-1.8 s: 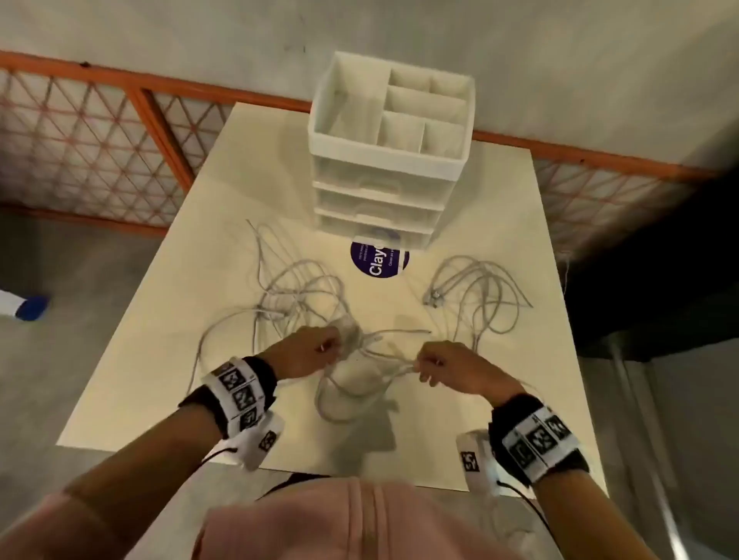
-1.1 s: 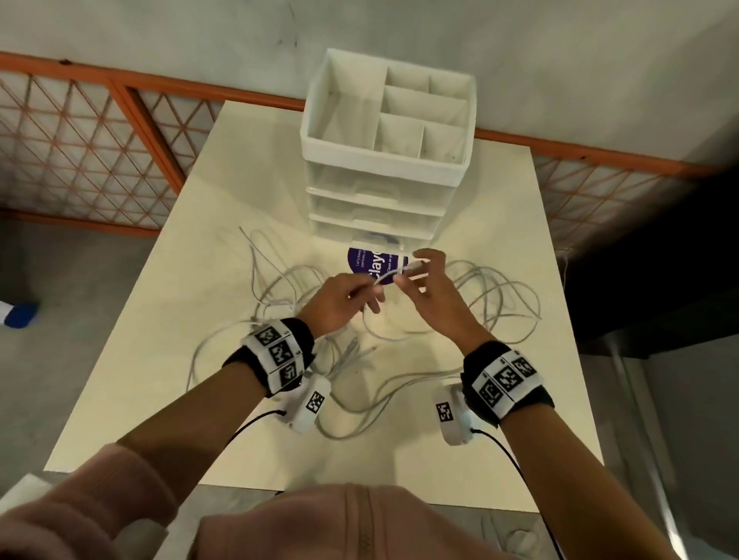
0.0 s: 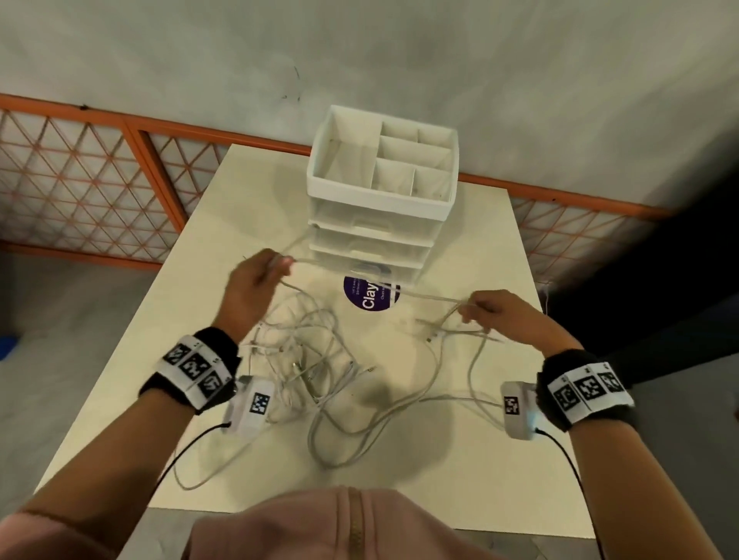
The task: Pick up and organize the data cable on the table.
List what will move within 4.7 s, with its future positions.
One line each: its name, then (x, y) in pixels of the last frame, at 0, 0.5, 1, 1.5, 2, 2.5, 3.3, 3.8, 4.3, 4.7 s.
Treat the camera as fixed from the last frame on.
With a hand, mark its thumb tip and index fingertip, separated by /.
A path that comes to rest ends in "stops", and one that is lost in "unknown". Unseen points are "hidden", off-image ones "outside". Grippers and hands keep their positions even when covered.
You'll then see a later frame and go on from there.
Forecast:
bunch of white data cables: (346, 352) (347, 356) (348, 357) (358, 355) (367, 358) (361, 364) (369, 350) (371, 346) (366, 341) (357, 348)
left hand: (287, 259)/(287, 275) (271, 276)/(262, 288) (304, 294)/(289, 306) (346, 285)/(352, 295) (370, 297)/(371, 315) (364, 306)/(355, 320) (375, 288)/(388, 296) (371, 284)/(389, 284) (376, 240)/(377, 258) (339, 247)/(310, 259)
right hand: (458, 307)/(466, 323) (472, 253)/(469, 251) (429, 352)/(430, 343) (419, 319)/(415, 315) (431, 294)/(429, 302) (431, 343)/(431, 341) (399, 259)/(393, 265) (408, 250)/(405, 231) (354, 321)/(346, 295) (423, 321)/(438, 320)

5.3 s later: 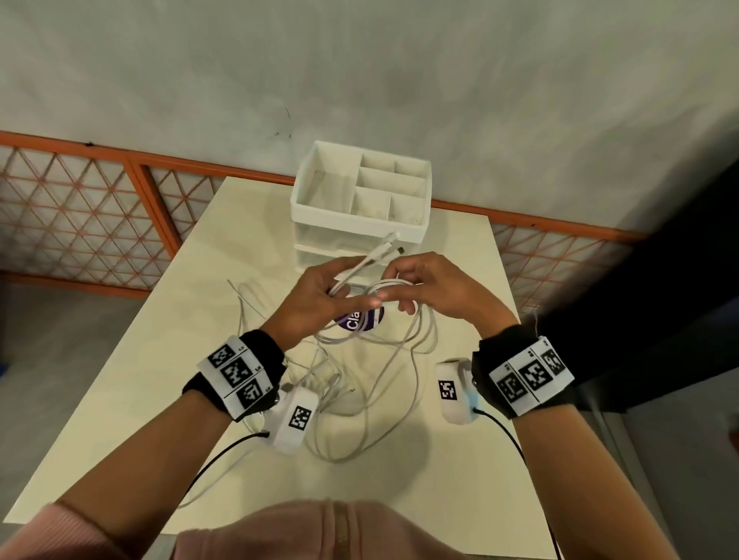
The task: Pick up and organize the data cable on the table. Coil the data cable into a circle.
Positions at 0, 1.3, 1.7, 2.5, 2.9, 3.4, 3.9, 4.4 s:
bunch of white data cables: (364, 335) (351, 303) (322, 332) (304, 340) (291, 352) (294, 352) (315, 343) (324, 351)
left hand: (374, 300)/(375, 265) (349, 219)/(345, 245) (222, 249)/(227, 270) (221, 286)/(214, 309) (253, 288)/(238, 310) (262, 314)/(244, 299) (294, 270)/(302, 289) (315, 264)/(335, 283)
right hand: (375, 294)/(380, 294) (354, 309)/(355, 297) (429, 283)/(441, 288) (407, 315)/(410, 327) (316, 390)/(320, 384) (323, 365)/(320, 367) (362, 246)/(363, 264) (339, 271)/(342, 281)

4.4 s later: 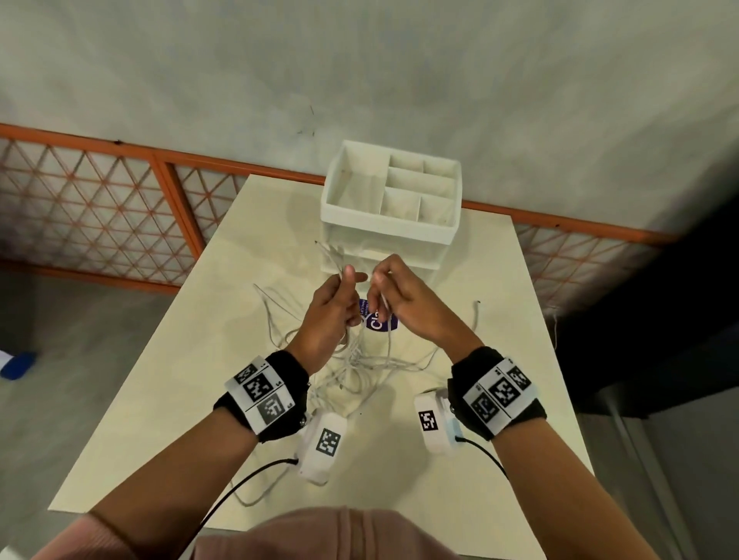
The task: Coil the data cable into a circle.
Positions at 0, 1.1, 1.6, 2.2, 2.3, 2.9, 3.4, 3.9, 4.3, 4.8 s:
bunch of white data cables: (358, 352) (363, 321) (371, 311) (371, 298) (372, 299) (383, 313) (387, 299) (386, 293) (393, 282) (365, 291)
left hand: (350, 265)/(368, 284) (375, 311)/(361, 289) (362, 270)/(350, 279) (298, 255)/(294, 262) (295, 263)/(289, 269) (346, 253)/(327, 275) (351, 235)/(331, 262) (336, 224)/(322, 253) (373, 222)/(376, 232) (274, 240)/(273, 254)
right hand: (374, 273)/(377, 283) (395, 290)/(407, 279) (398, 295)/(414, 285) (451, 261)/(464, 273) (458, 253)/(472, 262) (423, 321)/(427, 282) (399, 298)/(408, 298) (428, 290)/(446, 291) (390, 295)/(388, 275) (442, 287)/(449, 297)

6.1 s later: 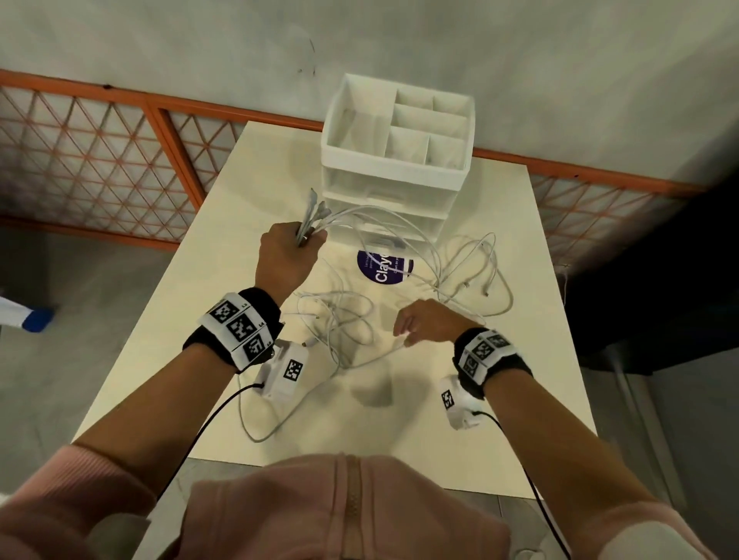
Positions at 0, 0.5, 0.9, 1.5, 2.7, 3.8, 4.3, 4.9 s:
bunch of white data cables: (381, 271) (380, 283) (374, 290) (384, 265) (387, 281) (392, 280) (365, 283) (373, 281)
left hand: (323, 230)/(309, 253) (359, 232)/(351, 243) (355, 242)/(347, 260) (375, 240)/(373, 259) (367, 195)/(359, 177) (295, 192)/(278, 212) (268, 200)/(278, 226) (266, 243)/(261, 258)
right hand: (408, 346)/(399, 336) (420, 329)/(405, 323) (403, 343)/(395, 340) (399, 177)/(401, 174) (388, 151)/(385, 193) (525, 145)/(528, 171) (365, 247)/(368, 251) (322, 312)/(314, 313)

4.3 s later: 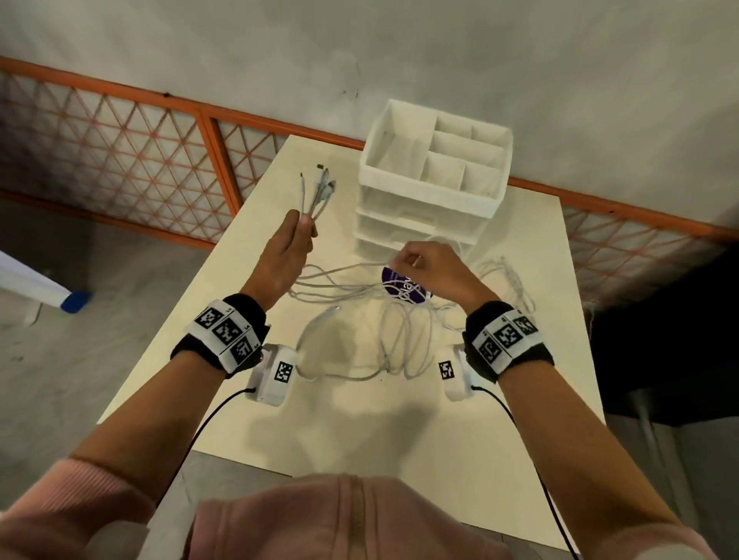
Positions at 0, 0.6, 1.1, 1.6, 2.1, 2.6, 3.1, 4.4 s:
bunch of white data cables: (390, 300) (397, 299) (379, 298) (405, 305) (416, 304) (418, 304) (423, 300) (433, 306)
left hand: (307, 213)/(313, 238) (299, 253)/(293, 267) (343, 248)/(342, 265) (390, 256)/(392, 275) (410, 260)/(410, 281) (412, 255)/(418, 277) (424, 260)/(425, 280) (436, 268)/(433, 287)
right hand: (393, 266)/(395, 269) (343, 324)/(335, 324) (366, 235)/(372, 221) (425, 215)/(423, 211) (431, 225)/(431, 214) (426, 223)/(433, 202) (439, 218)/(439, 197) (458, 227)/(459, 216)

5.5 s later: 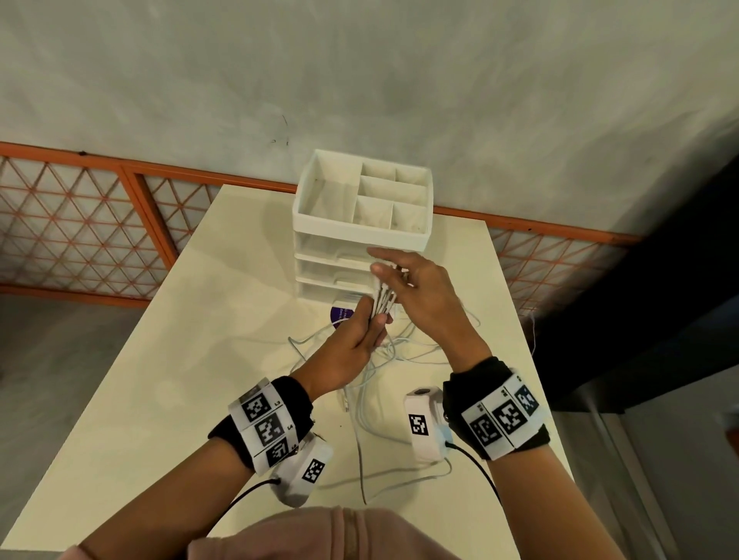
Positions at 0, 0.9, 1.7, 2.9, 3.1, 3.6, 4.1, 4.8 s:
bunch of white data cables: (379, 352) (359, 345) (366, 322) (363, 386) (344, 398) (404, 348) (364, 309) (361, 285)
left hand: (387, 312)/(377, 327) (359, 261)/(357, 276) (359, 323)/(352, 330) (267, 265)/(272, 303) (316, 262)/(302, 295) (298, 298)/(300, 315) (333, 293)/(326, 350) (301, 261)/(293, 301)
right hand: (373, 266)/(370, 253) (340, 346)/(340, 300) (361, 317)/(374, 318) (415, 342)/(411, 345) (315, 363)/(316, 326) (320, 293)/(338, 335) (346, 277)/(375, 311) (384, 277)/(386, 324)

